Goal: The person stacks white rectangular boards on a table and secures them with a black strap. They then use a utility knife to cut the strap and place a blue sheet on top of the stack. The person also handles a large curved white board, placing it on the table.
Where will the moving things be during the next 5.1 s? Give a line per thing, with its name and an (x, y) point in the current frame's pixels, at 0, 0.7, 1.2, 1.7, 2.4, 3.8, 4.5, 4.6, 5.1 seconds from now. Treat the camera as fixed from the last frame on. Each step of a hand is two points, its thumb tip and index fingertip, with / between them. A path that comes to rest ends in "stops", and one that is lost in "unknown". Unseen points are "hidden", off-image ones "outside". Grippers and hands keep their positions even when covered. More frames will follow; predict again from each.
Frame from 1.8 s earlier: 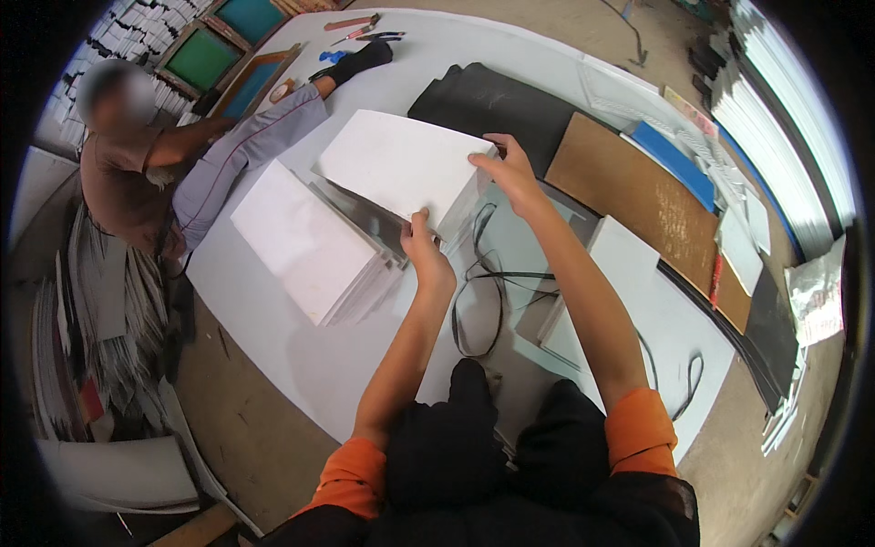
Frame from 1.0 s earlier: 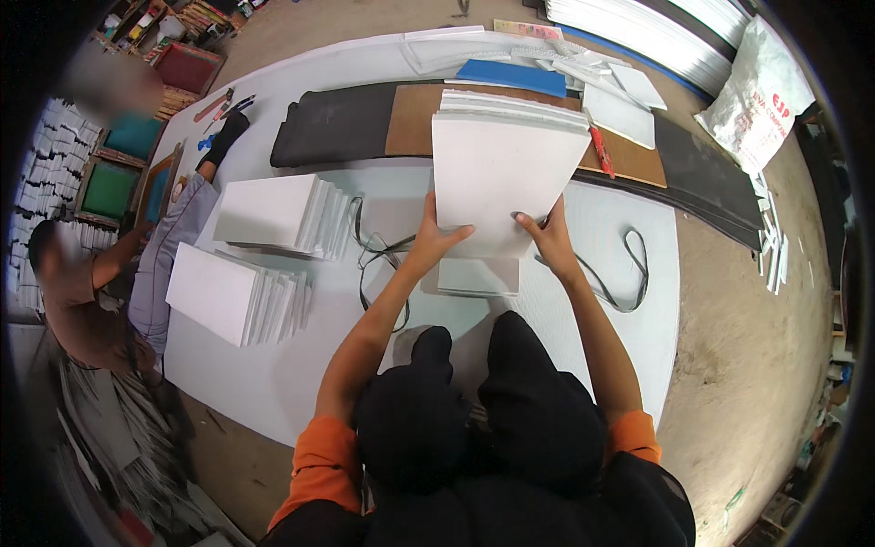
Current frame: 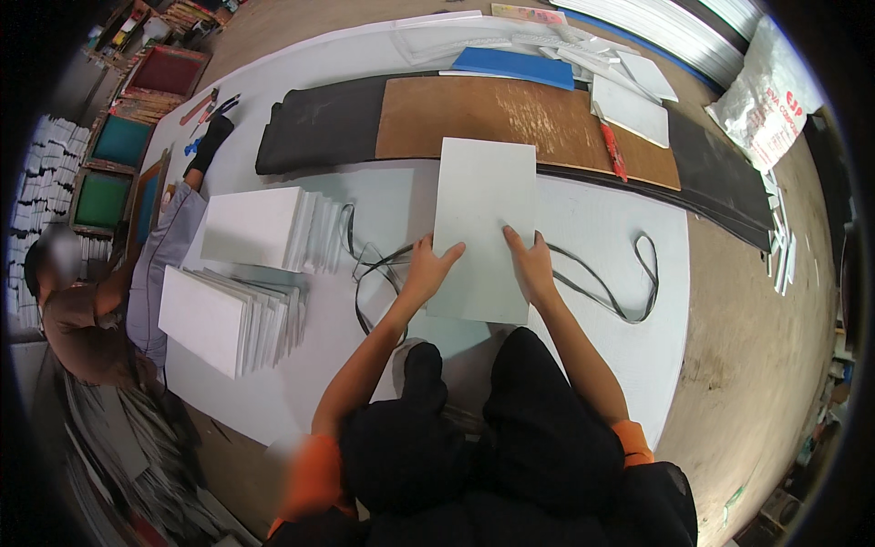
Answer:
stack of white boards: (484, 230) (486, 226) (503, 210) (503, 210) (503, 210) (503, 210) hidden hidden hidden
stack of white boards: (257, 228) (257, 228) (257, 228) (257, 228) (262, 231) (503, 169) (487, 216) (486, 214) (503, 195)
left hand: (463, 249)/(435, 233) (465, 235)/(441, 209) (303, 274)/(287, 277) (281, 269)/(271, 268) (279, 270)/(281, 276) (470, 215)/(432, 169) (468, 223)/(433, 194) (469, 221)/(436, 193) (313, 269)/(299, 274)
right hand: (508, 231)/(524, 234) (505, 231)/(538, 211) (325, 193)/(325, 169) (293, 189)/(293, 164) (297, 210)/(306, 186) (523, 226)/(548, 183) (501, 226)/(547, 198) (498, 224)/(546, 196) (339, 207)/(341, 185)

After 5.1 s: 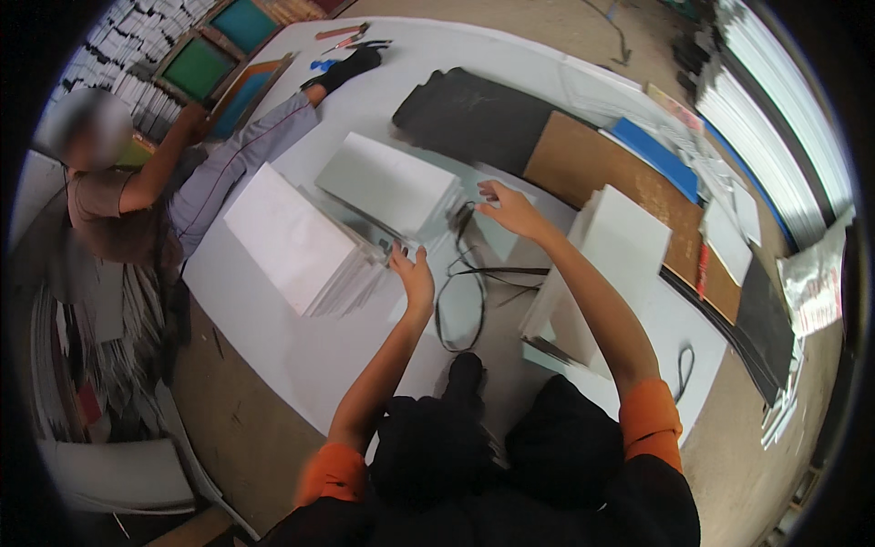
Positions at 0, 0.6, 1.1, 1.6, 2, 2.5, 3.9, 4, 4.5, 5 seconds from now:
stack of white boards: (388, 183) (378, 185) (385, 189) (383, 191) (382, 190) (386, 187) (640, 213) (665, 242) (659, 293) (662, 293)
left hand: (419, 247)/(396, 244) (406, 219)/(394, 226) (409, 225)/(401, 231) (409, 239)/(397, 245) (400, 235)/(393, 243) (393, 228)/(398, 231) (582, 261)/(560, 196) (633, 240)/(609, 171) (629, 303)/(617, 214) (636, 263)/(626, 183)
right hand: (478, 205)/(483, 185) (431, 182)/(441, 155) (436, 191)/(447, 163) (430, 195)/(445, 170) (426, 186)/(447, 163) (427, 171)/(443, 149) (665, 241)/(694, 207) (680, 274)/(719, 239) (651, 323)/(702, 275) (678, 306)/(717, 260)

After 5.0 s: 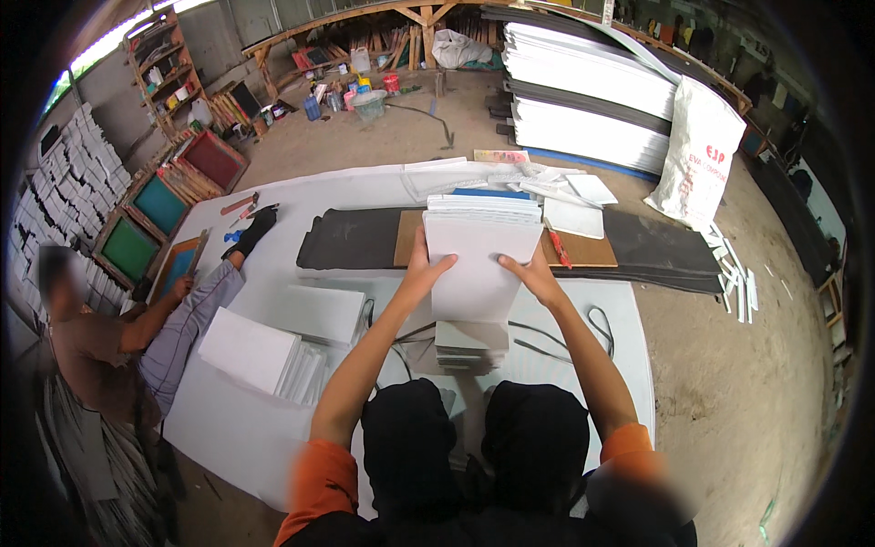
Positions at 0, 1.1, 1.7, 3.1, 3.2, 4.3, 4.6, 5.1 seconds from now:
stack of white boards: (479, 260) (475, 286) stops
black strap: (410, 334) (410, 334) (410, 334) (427, 297) (429, 294) (472, 274) (475, 279) (475, 268)
left hand: (455, 255)/(429, 220) (456, 275)/(451, 284) (451, 275)/(441, 269) (426, 284)/(416, 289) (427, 279)/(416, 284) (475, 250)/(473, 252) (477, 258)/(475, 257) (452, 273)/(445, 277)
right hand: (499, 261)/(518, 223) (495, 276)/(501, 287) (496, 277)/(509, 273) (537, 301)/(545, 296) (540, 296)/(547, 291) (479, 259)/(478, 253) (482, 263)/(481, 257) (498, 235)/(505, 227)

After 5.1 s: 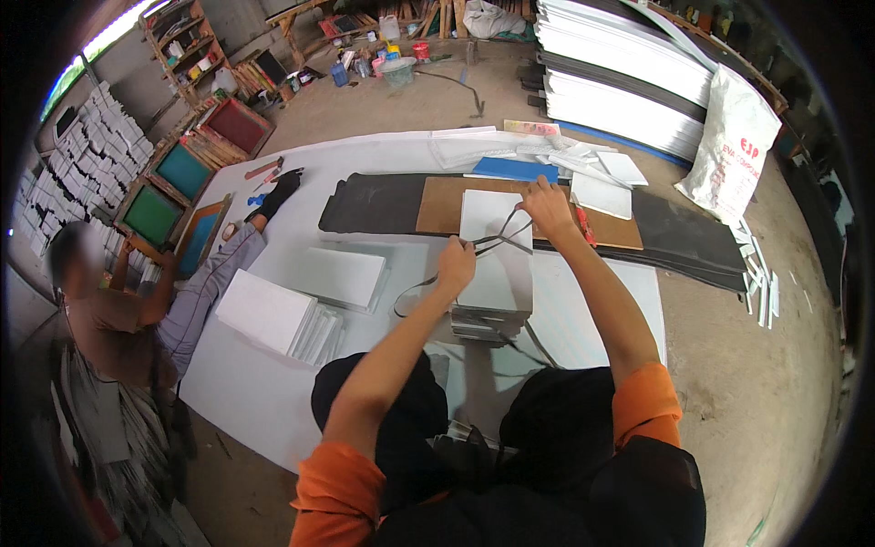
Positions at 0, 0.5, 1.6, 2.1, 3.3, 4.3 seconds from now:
stack of white boards: (494, 260) (494, 260) (493, 265) (489, 266) (468, 259) (475, 263)
black strap: (499, 239) (497, 251) (498, 249) (494, 247) (472, 240) (462, 310)
left hand: (475, 242)/(468, 246) (490, 309)/(478, 312) (464, 315)/(443, 327) (469, 329)/(463, 342) (417, 305)/(416, 303) (406, 302)/(416, 302)
right hand: (525, 208)/(533, 200) (503, 218)/(505, 205) (509, 218)/(513, 198) (517, 219)/(522, 200) (518, 244)/(546, 223) (515, 309)/(534, 294)

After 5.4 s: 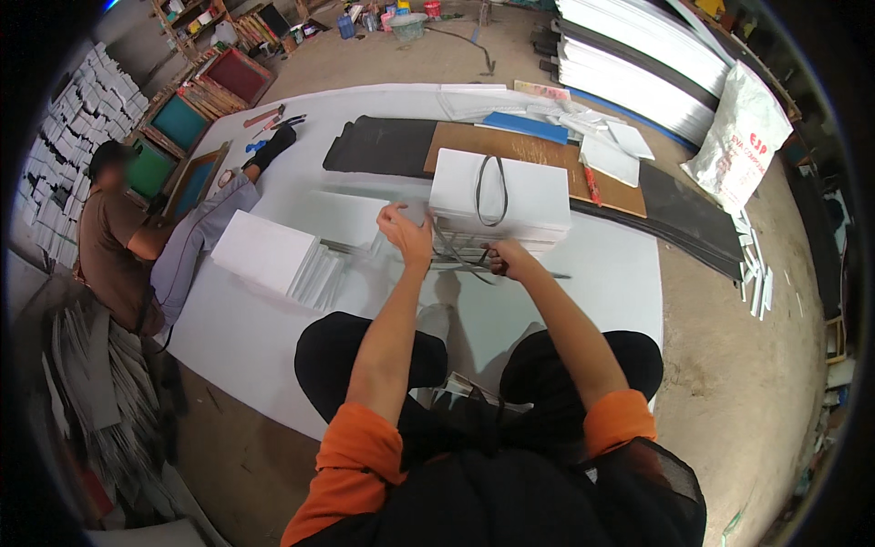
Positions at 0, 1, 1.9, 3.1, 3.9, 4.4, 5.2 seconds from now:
black strap: (476, 257) (513, 228) (506, 208) (530, 165) (526, 173) (536, 182) (510, 219)
left hand: (431, 216)/(408, 202) (501, 188)/(490, 184) (502, 171)/(493, 180) (515, 156)/(507, 160) (488, 160)/(481, 167) (488, 166)/(478, 173) (467, 180)/(464, 162)
right hand: (487, 246)/(480, 249) (527, 215)/(532, 221) (502, 177)/(510, 168) (568, 142)/(561, 134) (581, 155)/(580, 140) (596, 186)/(598, 181) (580, 202)/(591, 194)

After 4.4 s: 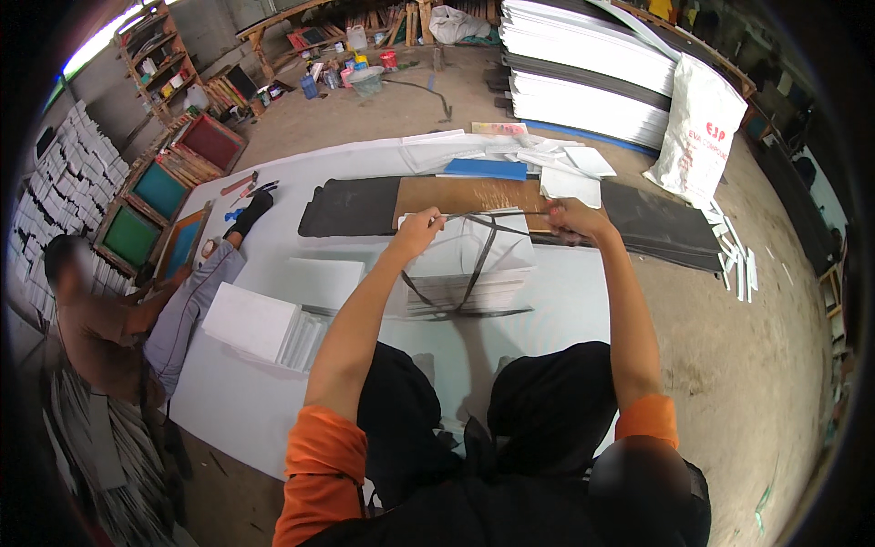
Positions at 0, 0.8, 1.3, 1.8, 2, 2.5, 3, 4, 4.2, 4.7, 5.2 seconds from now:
stack of white boards: (465, 257) (465, 257) (451, 249) (460, 243) (470, 248) (459, 261) (458, 242) stops
black strap: (491, 227) (474, 265) (453, 268) (441, 258) stops
left hand: (444, 220)/(436, 228) (429, 235)/(423, 218) (439, 235)/(433, 221) (412, 235)/(393, 227) (393, 243)/(388, 241) (395, 297)/(408, 299) (378, 253)/(396, 252) (404, 255)/(394, 243) (404, 247)/(395, 237) (405, 245)/(395, 238) (414, 292)/(385, 265)
right hand: (549, 220)/(550, 215) (538, 237)/(548, 227) (492, 263)/(510, 241) (516, 227)/(528, 220) (549, 234)/(539, 233) (522, 267)/(511, 269) (526, 212)/(515, 220) (529, 234)/(526, 231) (522, 234)/(525, 226) (520, 244)/(524, 237) (527, 275)/(541, 256)

